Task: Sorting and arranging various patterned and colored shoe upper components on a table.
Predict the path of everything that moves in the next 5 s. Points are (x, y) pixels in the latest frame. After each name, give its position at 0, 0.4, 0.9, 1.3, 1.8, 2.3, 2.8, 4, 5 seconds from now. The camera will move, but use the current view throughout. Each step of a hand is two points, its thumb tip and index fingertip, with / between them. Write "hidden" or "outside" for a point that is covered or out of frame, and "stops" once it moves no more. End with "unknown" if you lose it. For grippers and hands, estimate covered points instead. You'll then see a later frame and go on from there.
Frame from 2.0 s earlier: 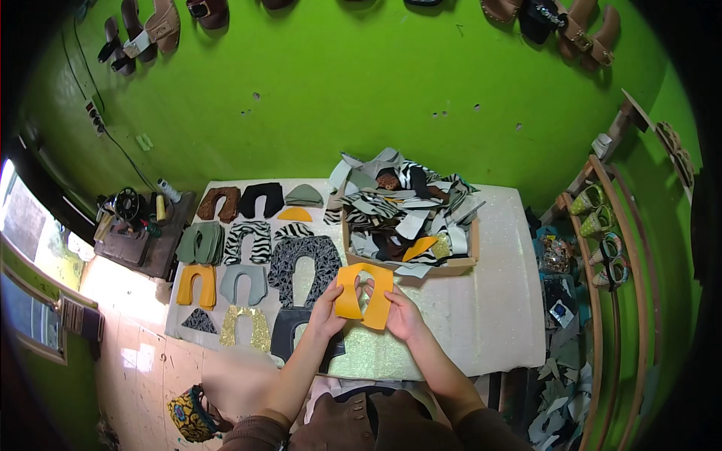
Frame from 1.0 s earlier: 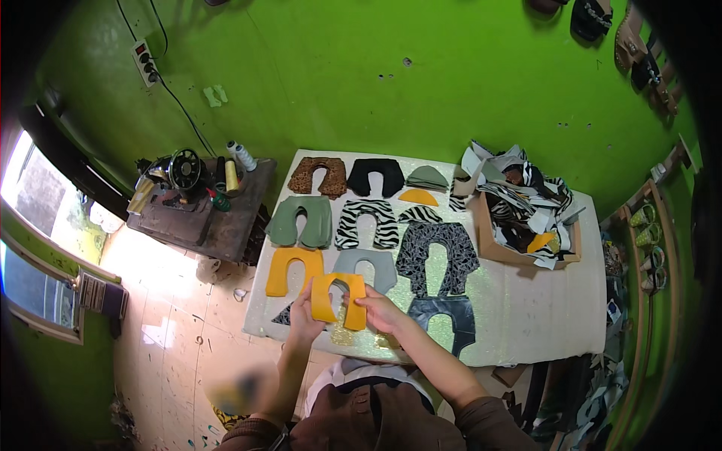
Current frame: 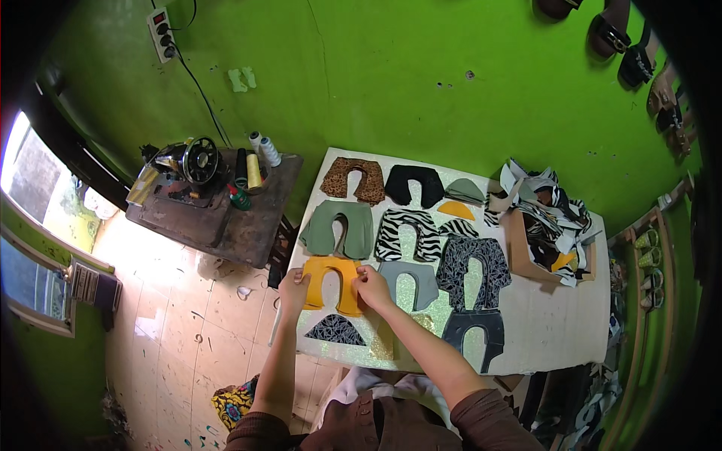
leopard-print shoe upper: hidden hidden hidden hidden hidden (550, 262) (533, 256) (554, 244) (550, 211)
left hand: (308, 275)/(302, 271) (309, 277)/(302, 271) (359, 302)/(356, 285) (426, 298)/(427, 282) (528, 287)/(530, 278) (544, 259)/(545, 248) (536, 255)/(534, 250) (557, 257)/(550, 233) (546, 209)/(538, 207)
right hand: (353, 279)/(358, 271) (359, 281)/(361, 273) (366, 298)/(364, 284) (433, 299)/(431, 285) (531, 294)/(530, 283) (560, 262)/(554, 254) (529, 255)/(528, 248) (559, 236)/(555, 229) (581, 221)/(587, 211)

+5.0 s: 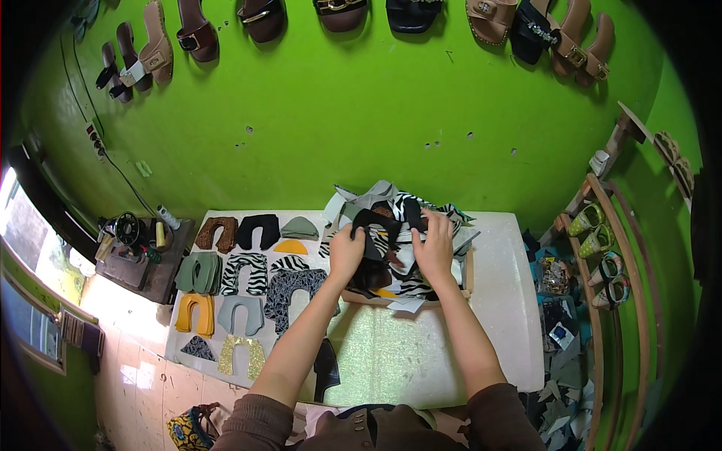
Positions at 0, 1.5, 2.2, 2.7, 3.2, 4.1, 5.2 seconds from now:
leopard-print shoe upper: (372, 229) (377, 258) (333, 242) (327, 250) (327, 259) (361, 270) (363, 284)
leopard-print shoe upper: hidden hidden (365, 274) (354, 271) (380, 262) (391, 260) (390, 266)
left hand: (359, 228)/(356, 227) (358, 246)/(370, 244) (327, 228)/(335, 229) (318, 239)/(326, 237) (322, 246)/(331, 244) (372, 277)/(373, 266) (344, 251)/(377, 259)
right hand: (413, 229)/(419, 215) (404, 247)/(392, 236) (382, 268)/(379, 265) (347, 278)/(361, 267) (386, 258)/(376, 247) (407, 259)/(394, 254) (389, 249)/(383, 256)

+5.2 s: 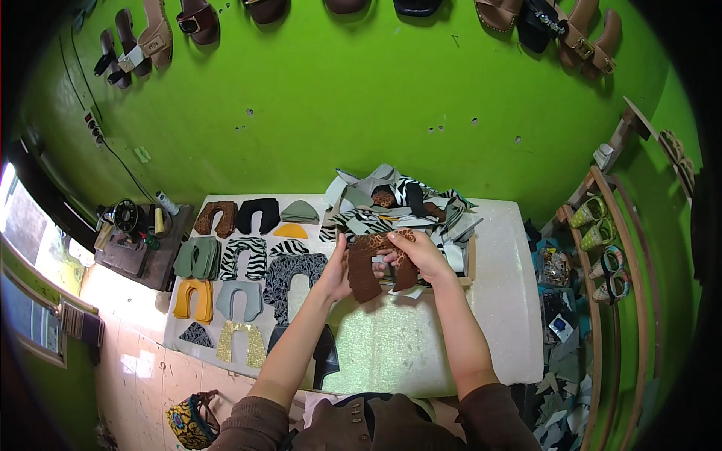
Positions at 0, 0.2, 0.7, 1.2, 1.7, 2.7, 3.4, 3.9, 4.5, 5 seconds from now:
leopard-print shoe upper: (390, 250) (386, 252) (376, 259) (315, 260) (242, 257) (221, 216) stops
left hand: (344, 235)/(377, 244) (368, 251)/(379, 250) (376, 256)/(374, 264) (302, 246)/(308, 253) (230, 253)/(242, 255) (209, 218)/(213, 216) (217, 224)/(207, 206) (222, 234)/(214, 213) (293, 254)/(296, 238) (364, 273)/(361, 264)
right hand: (390, 234)/(383, 240) (396, 233)/(391, 236) (382, 269)/(380, 255) (326, 276)/(328, 264) (256, 263)/(252, 253) (231, 222)/(232, 213) (229, 226)/(236, 216) (226, 231)/(222, 227) (295, 264)/(289, 252) (374, 275)/(367, 265)

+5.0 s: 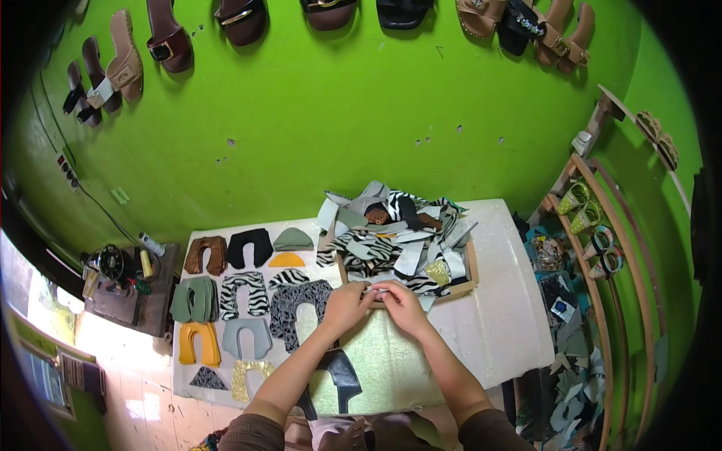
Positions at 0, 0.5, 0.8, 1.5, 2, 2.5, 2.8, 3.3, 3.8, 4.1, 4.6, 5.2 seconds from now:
zebra-print shoe upper: hidden (369, 250) (369, 250) (376, 248) (385, 236) (357, 240) (308, 236) (306, 250) (342, 249) (351, 253) (378, 246) (364, 262)
zebra-print shoe upper: hidden hidden hidden hidden hidden hidden (365, 245) (379, 234) (402, 224) (393, 255) (403, 267) (390, 247)
left hand: (372, 294)/(367, 285) (380, 309)/(373, 295) (346, 267)/(340, 250) (341, 255)/(350, 237) (339, 249)/(335, 236) (333, 264)/(342, 250) (305, 247)/(313, 239) (301, 252)/(307, 244) (331, 247)/(343, 244) (367, 268)/(359, 253) (383, 265)/(372, 245) (345, 247)/(368, 252)
right hand: (384, 295)/(375, 286) (387, 295)/(378, 290) (392, 260)/(387, 261) (394, 253)/(400, 243) (411, 257)/(409, 244) (395, 251)/(390, 238) (370, 253)/(370, 238) (402, 232)/(398, 226) (444, 215)/(441, 205) (412, 249)/(414, 246) (405, 257)/(405, 241) (414, 230)/(412, 228)

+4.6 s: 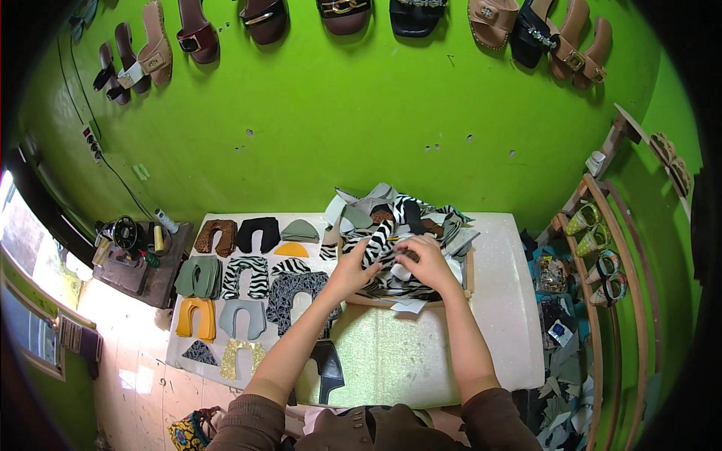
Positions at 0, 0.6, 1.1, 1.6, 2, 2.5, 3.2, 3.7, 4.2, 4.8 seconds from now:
zebra-print shoe upper: (377, 244) (362, 257) hidden hidden hidden hidden hidden hidden hidden hidden
zebra-print shoe upper: (398, 266) (388, 246) (377, 247) (351, 264) (315, 282) (270, 296) (240, 289) (251, 286) (252, 273) (252, 269)
left hand: (379, 262)/(372, 242) (345, 241)/(367, 248) (368, 266)/(371, 260) (318, 270)/(348, 270) (292, 277)/(309, 280) (253, 290)/(266, 289) (239, 288)/(250, 279) (239, 279)/(244, 276) (249, 278)/(239, 264) (253, 289)/(241, 270)
right hand: (401, 256)/(403, 241) (414, 231)/(412, 229) (400, 247)/(401, 227) (385, 272)/(377, 260) (336, 289)/(328, 280) (289, 300)/(289, 292) (261, 288)/(262, 269) (269, 286)/(275, 280) (267, 278)/(277, 261) (258, 288)/(265, 269)

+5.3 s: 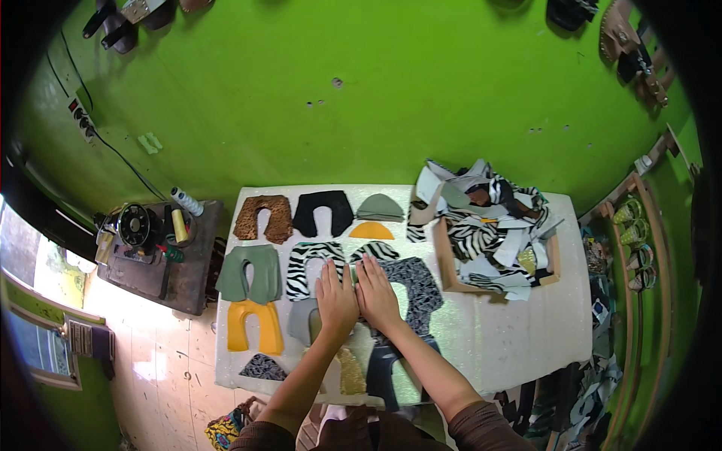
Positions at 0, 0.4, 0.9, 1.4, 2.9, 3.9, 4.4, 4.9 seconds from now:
zebra-print shoe upper: (473, 239) (473, 239) (473, 239) (472, 239) (511, 257) (448, 244) (452, 253) (453, 254)
zebra-print shoe upper: hidden hidden hidden hidden hidden (482, 244) (498, 239) (512, 218)
left hand: (353, 287)/(344, 266) (441, 290)/(437, 268) (465, 267)/(462, 257) (461, 260)/(457, 235) (494, 253)/(486, 240) (434, 233)/(432, 222) (443, 237)/(440, 227) (435, 239)/(444, 236)
right hand: (359, 286)/(360, 262) (449, 289)/(449, 272) (482, 261)/(475, 254) (473, 245)/(471, 248) (526, 248)/(520, 241) (471, 256)/(474, 257) (502, 244)/(500, 255) (508, 250)/(504, 245)

